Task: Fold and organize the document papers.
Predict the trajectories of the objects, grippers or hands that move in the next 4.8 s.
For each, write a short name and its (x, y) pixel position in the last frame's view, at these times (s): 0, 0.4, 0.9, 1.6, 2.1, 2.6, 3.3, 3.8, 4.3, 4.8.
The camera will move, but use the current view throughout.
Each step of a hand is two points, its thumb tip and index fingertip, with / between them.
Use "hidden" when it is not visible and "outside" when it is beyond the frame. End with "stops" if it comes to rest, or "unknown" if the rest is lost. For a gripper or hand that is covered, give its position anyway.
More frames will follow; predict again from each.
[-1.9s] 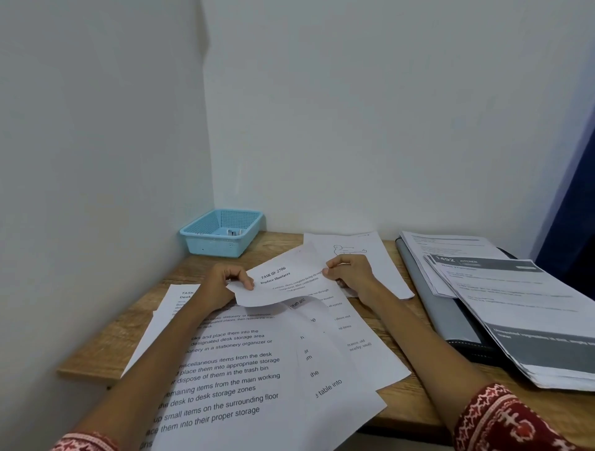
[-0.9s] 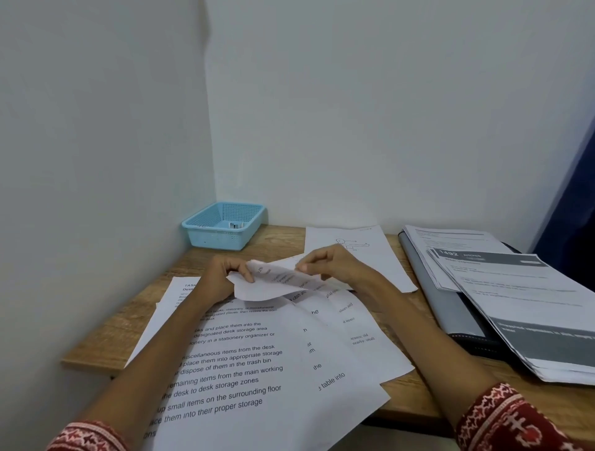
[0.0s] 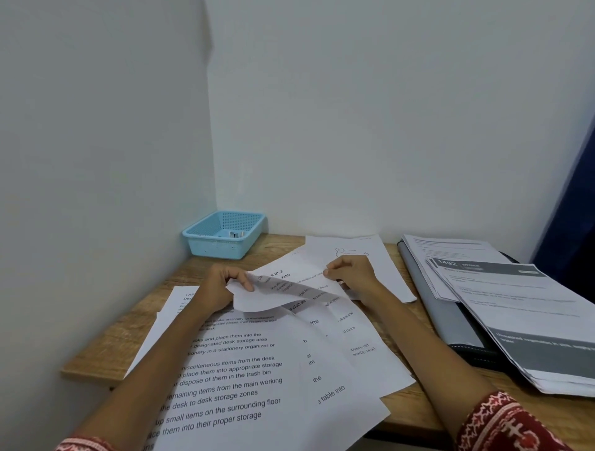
stack of printed task sheets: (248, 372) (249, 369) (249, 374) (248, 362) (266, 344) (238, 329) (243, 342) (233, 359) (231, 362) (232, 364)
Bathroom Counter Cleaning sheet: hidden hidden (308, 275) (317, 271) (392, 183) (334, 239) hidden hidden hidden hidden
Replace Bedsheets printed sheet: (346, 325) (344, 322) (343, 328) (354, 326) (361, 323) (376, 378) (376, 378) (333, 318) stops
left hand: (244, 295)/(253, 292) (250, 296)/(256, 285) (248, 296)/(255, 291) (240, 289)/(247, 286) (244, 275)/(255, 270) (204, 237)/(211, 229) (232, 254)/(239, 252) (233, 284)/(245, 269) (245, 286)/(256, 270) (235, 284)/(246, 275)
right hand: (324, 275)/(328, 272) (316, 282)/(315, 278) (320, 279)/(327, 273) (340, 258)/(343, 258) (454, 135)/(456, 138) (372, 186)/(378, 186) (265, 276)/(271, 262) (319, 279)/(334, 266) (323, 284)/(332, 276) (319, 273)/(326, 269)

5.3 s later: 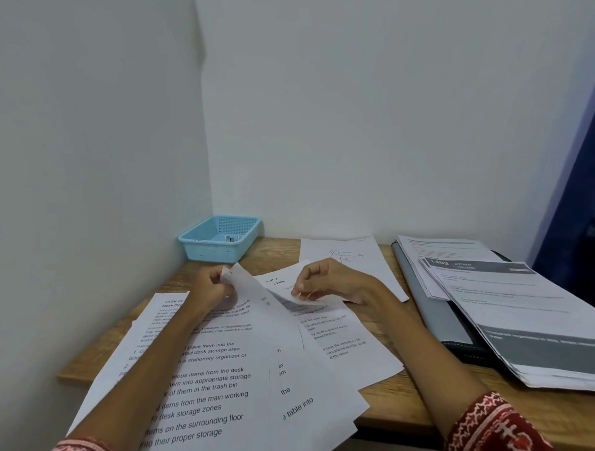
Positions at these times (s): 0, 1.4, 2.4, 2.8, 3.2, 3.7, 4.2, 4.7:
stack of printed task sheets: (228, 364) (236, 357) (232, 370) (234, 369) (225, 371) (194, 371) (174, 380) (253, 306)
Replace Bedsheets printed sheet: (325, 330) (313, 295) (327, 344) (327, 344) (327, 344) (327, 344) (327, 344) hidden
Wipe Dining Table half-printed sheet: (284, 281) (310, 230) (387, 194) (351, 249) (335, 295) (323, 303) (312, 315) (312, 315)
left hand: (227, 291)/(236, 285) (251, 285)/(256, 288) (252, 307)/(253, 306) (253, 305)/(252, 304) (242, 305)/(241, 305) (206, 294)/(212, 291) (186, 291)/(194, 290) (214, 221)/(186, 189)
right hand: (299, 290)/(299, 289) (317, 253)/(316, 254) (444, 168)/(439, 165) (392, 209)/(387, 210) (356, 262)/(354, 251) (342, 286)/(354, 253) (296, 277)/(310, 256) (294, 252)/(298, 238)

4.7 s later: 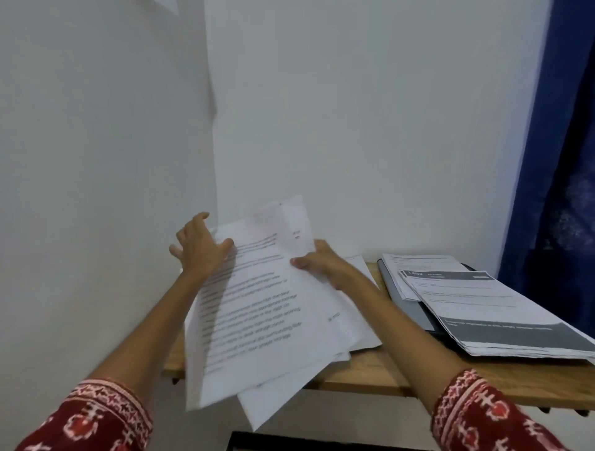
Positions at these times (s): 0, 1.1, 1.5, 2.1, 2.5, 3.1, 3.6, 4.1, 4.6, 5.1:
stack of printed task sheets: (260, 307) (299, 296) (296, 212) (295, 232) (301, 231) (300, 278) (314, 324) (314, 335) stops
left hand: (229, 241)/(207, 217) (261, 258)/(263, 252) (266, 182)/(267, 180) (267, 203)/(267, 203) (276, 225)/(276, 223) (276, 269)/(281, 270) (272, 295)/(254, 278) (289, 306)/(288, 295) (296, 289)/(283, 288) (290, 297)/(297, 272)
right hand: (292, 262)/(295, 252) (316, 260)/(322, 270) (314, 201)/(321, 193) (319, 212)/(329, 200) (320, 235)/(327, 230) (334, 262)/(336, 254) (333, 288)/(337, 276) (327, 304)/(335, 269) (319, 297)/(326, 275) (329, 301)/(318, 278)

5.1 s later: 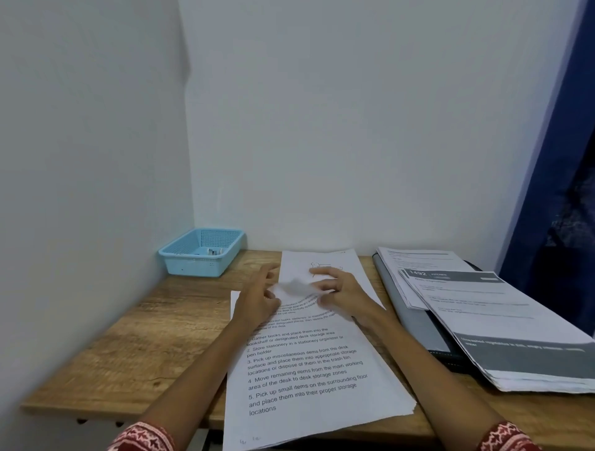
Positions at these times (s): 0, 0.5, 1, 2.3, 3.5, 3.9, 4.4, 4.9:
left hand: (275, 300)/(285, 272) (264, 304)/(280, 301) (262, 303)/(279, 301) (263, 302)/(276, 295) (258, 299)/(271, 287) (266, 304)/(280, 298) (274, 305)/(282, 299) (260, 298)/(278, 297)
right hand: (321, 308)/(309, 279) (313, 303)/(321, 274) (319, 301)/(326, 259) (309, 301)/(309, 260) (310, 277)/(313, 259) (318, 297)/(324, 271) (317, 301)/(320, 256) (316, 289)/(313, 278)

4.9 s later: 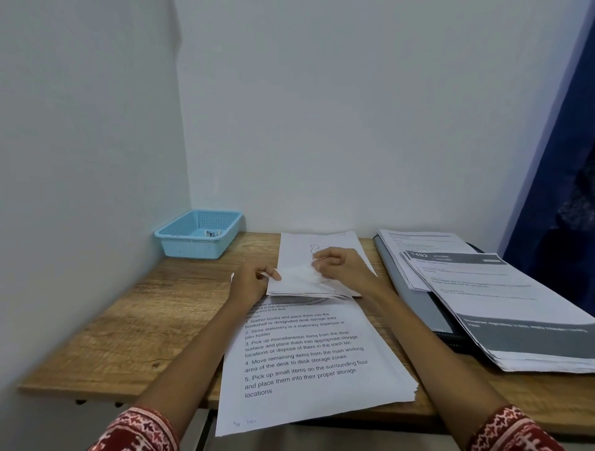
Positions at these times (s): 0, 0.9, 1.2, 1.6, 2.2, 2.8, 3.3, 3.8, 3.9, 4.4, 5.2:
stack of printed task sheets: (300, 339) (297, 341) (296, 341) (297, 341) (297, 340) (293, 342) (295, 334) (290, 269) (290, 241) (273, 236) (253, 231)
left hand: (259, 280)/(278, 279) (267, 281)/(278, 280) (264, 280)/(276, 278) (262, 281)/(275, 279) (266, 284)/(275, 282) (261, 284)/(278, 283) (268, 283)/(269, 270) (259, 237)/(266, 244) (258, 205)/(259, 211) (249, 255)/(246, 249) (261, 266)/(268, 273)
right hand: (316, 270)/(313, 260) (324, 268)/(332, 253) (324, 270)/(325, 265) (325, 275)/(328, 266) (307, 306)/(303, 302) (326, 280)/(344, 262) (325, 241)/(315, 265) (323, 224)/(327, 213) (320, 195)/(321, 188) (303, 253)/(304, 241) (324, 212)/(307, 219)

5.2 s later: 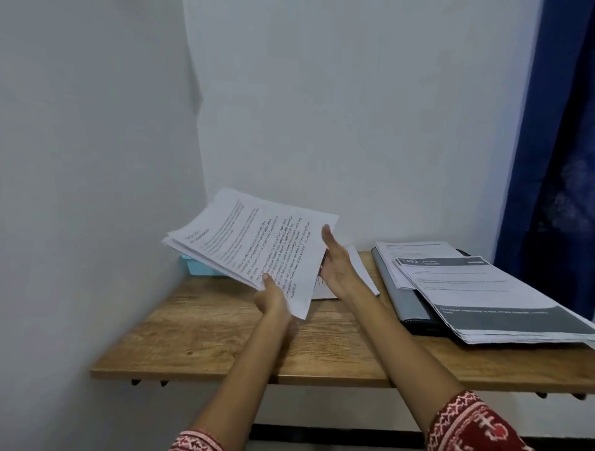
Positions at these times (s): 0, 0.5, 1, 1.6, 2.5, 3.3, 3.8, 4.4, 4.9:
stack of printed task sheets: (262, 246) (286, 252) (276, 283) (261, 274) (205, 323) (172, 324) stops
paper with human figure drawing: (344, 274) (344, 274) (344, 274) (344, 274) (344, 274) (344, 274) (315, 246) (320, 205) (329, 217)
left hand: (269, 274)/(276, 280) (225, 271)/(212, 256) (217, 277)/(223, 274) (200, 274)/(200, 272) (158, 300)/(156, 296) (271, 281)/(276, 281) (278, 271)/(275, 268) (278, 192)/(279, 196) (274, 182)/(280, 186)
right hand: (315, 226)/(304, 234) (336, 258)/(336, 243) (320, 264)/(322, 254) (316, 242)/(330, 230) (238, 298)/(243, 282) (330, 270)/(340, 254) (345, 271)/(347, 268) (347, 206)/(350, 200) (353, 186)/(352, 185)

